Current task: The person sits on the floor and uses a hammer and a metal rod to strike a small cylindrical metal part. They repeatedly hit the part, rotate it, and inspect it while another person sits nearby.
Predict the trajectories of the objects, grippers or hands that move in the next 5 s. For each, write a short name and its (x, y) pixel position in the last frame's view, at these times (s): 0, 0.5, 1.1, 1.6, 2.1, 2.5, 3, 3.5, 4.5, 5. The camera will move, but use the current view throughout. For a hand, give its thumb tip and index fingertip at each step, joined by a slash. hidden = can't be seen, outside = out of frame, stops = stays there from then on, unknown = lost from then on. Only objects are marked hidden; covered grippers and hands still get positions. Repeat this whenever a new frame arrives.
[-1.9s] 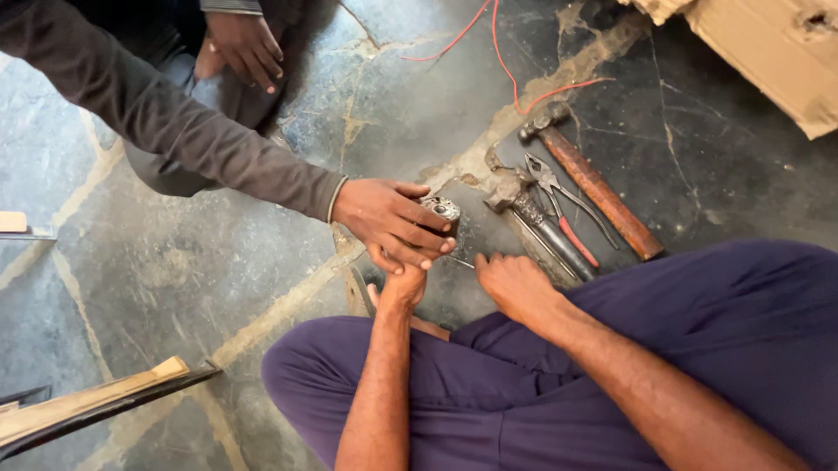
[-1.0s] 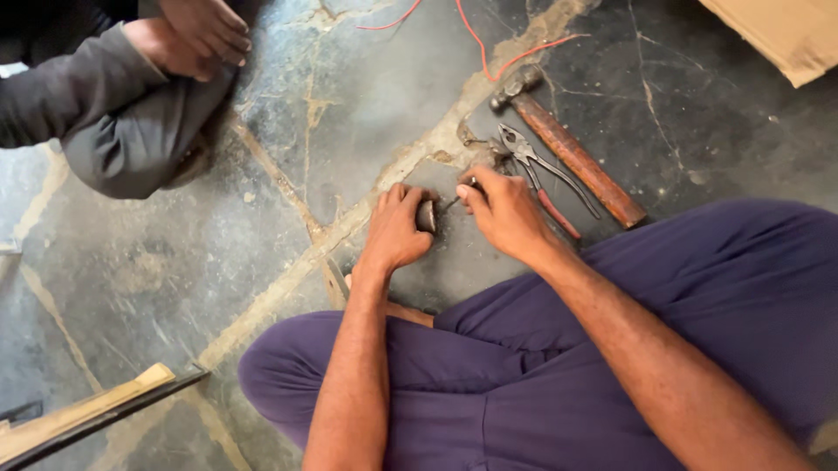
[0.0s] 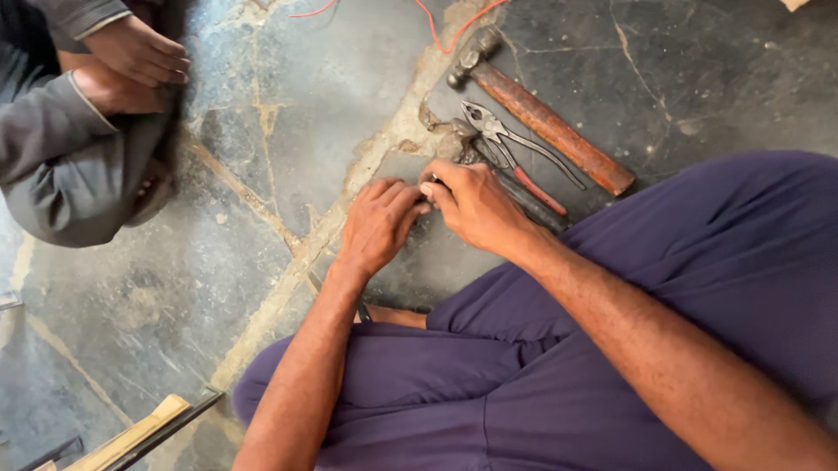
ball-peen hammer with wooden handle: (543, 120) (542, 116) (493, 245) (477, 238) (474, 252) (528, 226) (514, 226) (515, 223) (475, 264) (453, 289)
thin metal rod: (429, 187) (424, 189) (423, 188) (420, 188) (413, 183) (408, 180) (406, 192) (406, 208) (425, 206) (428, 205)
left hand: (426, 209)/(420, 190) (423, 201)/(419, 192) (419, 203)/(416, 195) (417, 205)/(414, 194) (411, 209)/(411, 197) (407, 200)/(403, 191) (414, 205)/(402, 200) (412, 214)/(411, 205) (420, 218)/(419, 209) (421, 220)/(418, 211)
right hand: (425, 185)/(427, 182) (504, 118)/(534, 84) (479, 241)/(499, 179) (465, 245)/(481, 186) (446, 263)/(447, 201) (502, 220)/(521, 160) (494, 223)/(512, 167) (495, 220)/(513, 164) (469, 272)/(481, 215) (440, 292)/(442, 257)

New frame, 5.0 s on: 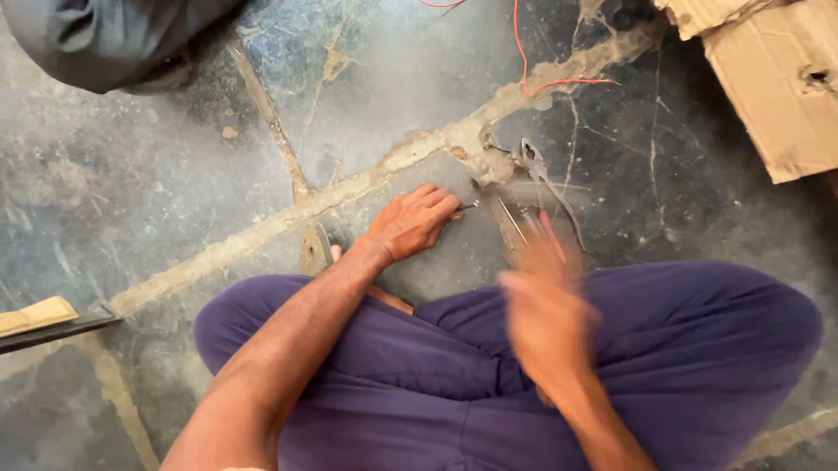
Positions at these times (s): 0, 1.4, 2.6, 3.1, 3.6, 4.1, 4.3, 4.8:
ball-peen hammer with wooden handle: (547, 268) (530, 259) (651, 232) (607, 234) (614, 203) (545, 259) (518, 251) (737, 296)
thin metal rod: (463, 208) (459, 199) (446, 172) (433, 158) (442, 171) (446, 176) (443, 179) (450, 181)
left hand: (452, 219)/(451, 210) (446, 208)/(453, 197) (442, 187)/(439, 181) (438, 173)/(437, 167) (444, 185)/(439, 180) (440, 189)/(441, 179) (439, 188)/(442, 178) (439, 195)/(443, 183)
right hand: (534, 268)/(550, 237) (514, 263)/(541, 218) (631, 225)/(657, 178) (588, 243)/(593, 208) (606, 231)/(593, 208) (523, 304)/(543, 259) (516, 292)/(538, 247) (595, 316)/(633, 262)

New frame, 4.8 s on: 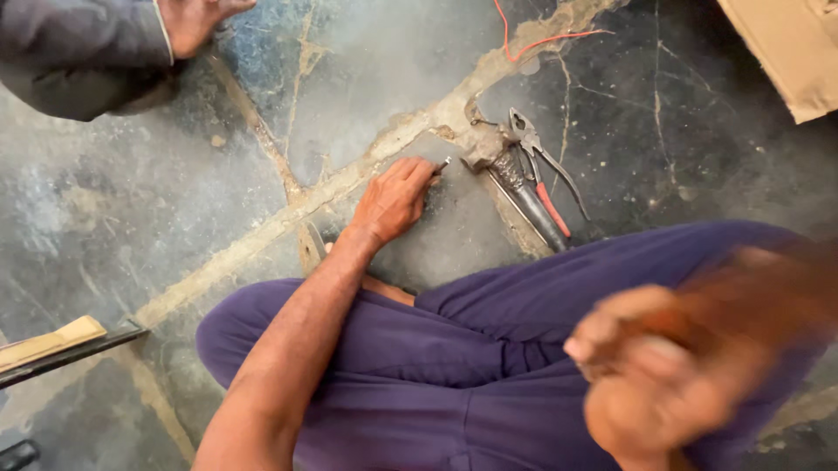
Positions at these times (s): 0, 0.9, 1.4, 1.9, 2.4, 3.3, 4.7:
ball-peen hammer with wooden handle: (753, 288) (570, 212) (505, 231) (641, 235) (544, 215) (725, 222) (506, 232)
thin metal rod: (439, 169) (419, 161) (423, 171) (428, 179) (402, 154) (418, 177) (412, 176)
left hand: (429, 185)/(432, 172) (425, 174)/(420, 170) (422, 185)/(420, 177) (422, 192)/(422, 181) (412, 171)/(409, 168) (417, 188)/(415, 180) (415, 186)/(407, 184)
right hand: (590, 317)/(632, 252) (554, 265)/(565, 225) (507, 275)/(528, 225) (529, 297)/(542, 249) (537, 264)/(543, 227) (575, 298)/(602, 237) (513, 270)/(530, 224)

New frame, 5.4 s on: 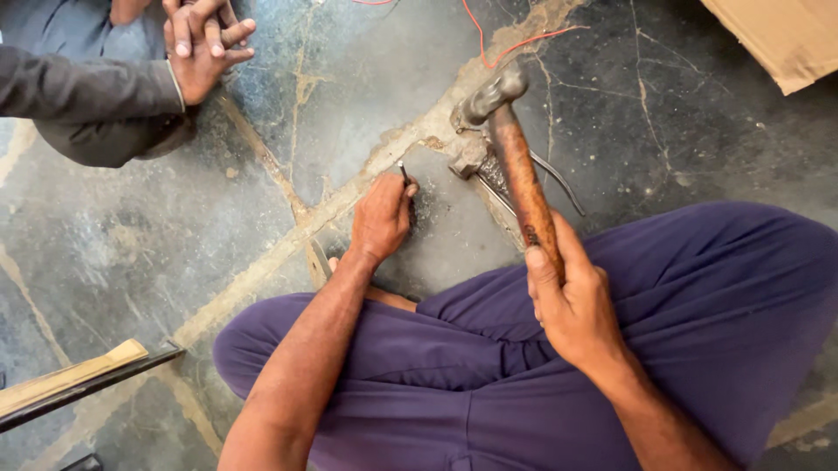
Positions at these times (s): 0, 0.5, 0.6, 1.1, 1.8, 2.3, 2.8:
ball-peen hammer with wooden handle: (526, 196) (535, 215) (473, 236) (555, 185) stops
thin metal rod: (405, 177) (416, 187) (415, 185) (328, 149) (395, 154) (412, 163) (385, 123)
small cylindrical metal part: (407, 213) (400, 212) (398, 212) (391, 211) (395, 185) (408, 196) (399, 195)
left hand: (412, 188)/(408, 187) (414, 198)/(411, 191) (412, 198)/(411, 192) (359, 162)/(370, 167) (406, 198)/(388, 178) (427, 205)/(403, 174) (391, 149)/(398, 158)
right hand: (531, 250)/(539, 205) (527, 269)/(548, 214) (491, 270)/(499, 224) (556, 233)/(539, 209) (555, 234)/(539, 208) (555, 234)/(534, 220) (555, 239)/(534, 219)

